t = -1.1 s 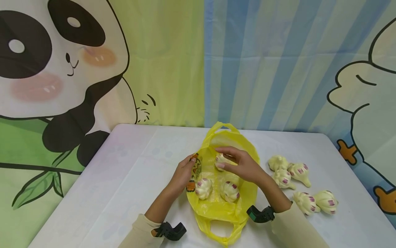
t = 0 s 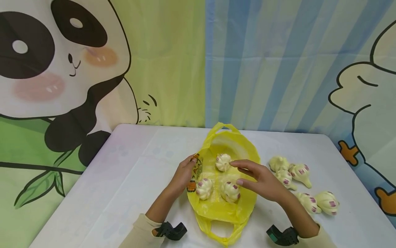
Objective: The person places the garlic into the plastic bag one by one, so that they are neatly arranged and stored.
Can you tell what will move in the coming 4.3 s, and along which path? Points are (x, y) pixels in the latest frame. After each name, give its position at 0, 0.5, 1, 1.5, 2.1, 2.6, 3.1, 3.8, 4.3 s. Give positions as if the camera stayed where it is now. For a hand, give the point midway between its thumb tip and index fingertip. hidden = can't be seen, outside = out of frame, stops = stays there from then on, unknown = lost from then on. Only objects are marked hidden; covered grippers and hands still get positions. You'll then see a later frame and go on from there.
right hand: (233, 173) (246, 181) (257, 187) (276, 194) (303, 194) (306, 196) (299, 202) (298, 202) (295, 197)

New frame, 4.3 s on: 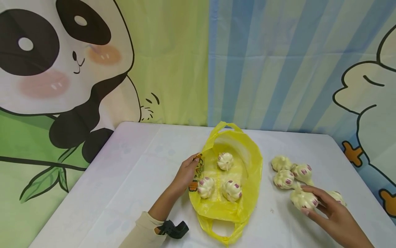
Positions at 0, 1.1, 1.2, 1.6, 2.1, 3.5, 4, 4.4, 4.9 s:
white garlic bulb with purple marks: (304, 199) (273, 190) (272, 190) (270, 186) (269, 181) (238, 162) (234, 159) (228, 155) (220, 152)
right hand: (297, 198) (271, 189) (268, 189) (266, 186) (266, 181) (235, 161) (229, 158) (223, 154) (214, 152)

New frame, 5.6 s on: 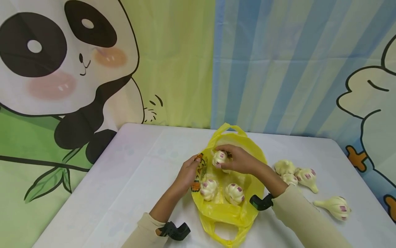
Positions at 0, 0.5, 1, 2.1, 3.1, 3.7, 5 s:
white garlic bulb with purple marks: (220, 159) (212, 174) stops
right hand: (214, 158) (213, 161) (214, 163) (240, 155) (263, 169) (275, 175) (285, 180)

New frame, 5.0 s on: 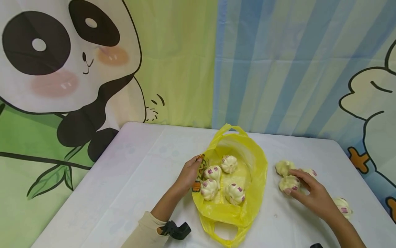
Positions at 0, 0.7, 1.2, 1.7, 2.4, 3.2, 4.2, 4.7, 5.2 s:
white garlic bulb with purple marks: (289, 184) (288, 186) (289, 187) (290, 185) (291, 182) (287, 174) (275, 165) (268, 160) (257, 156)
right hand: (286, 181) (284, 184) (284, 186) (284, 184) (286, 180) (283, 173) (270, 164) (263, 160) (252, 157)

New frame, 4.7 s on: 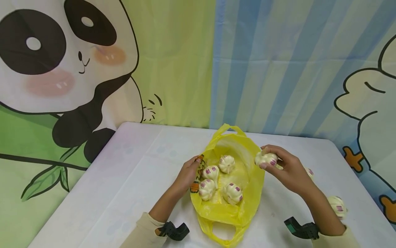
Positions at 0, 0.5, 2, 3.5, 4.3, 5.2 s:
white garlic bulb with purple marks: (266, 159) (254, 156) (236, 153) (230, 177) stops
right hand: (260, 159) (249, 157) (229, 153) (220, 159) (223, 159) (238, 151)

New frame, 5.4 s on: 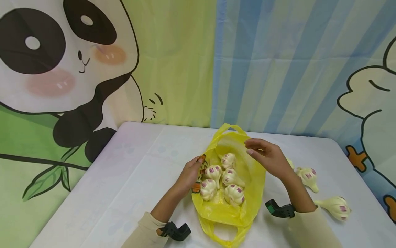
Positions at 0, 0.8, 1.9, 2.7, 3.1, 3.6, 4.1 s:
white garlic bulb: (290, 164) (290, 164) (290, 164) (280, 164) stops
right hand: (246, 147) (273, 143) (279, 149) (274, 159) stops

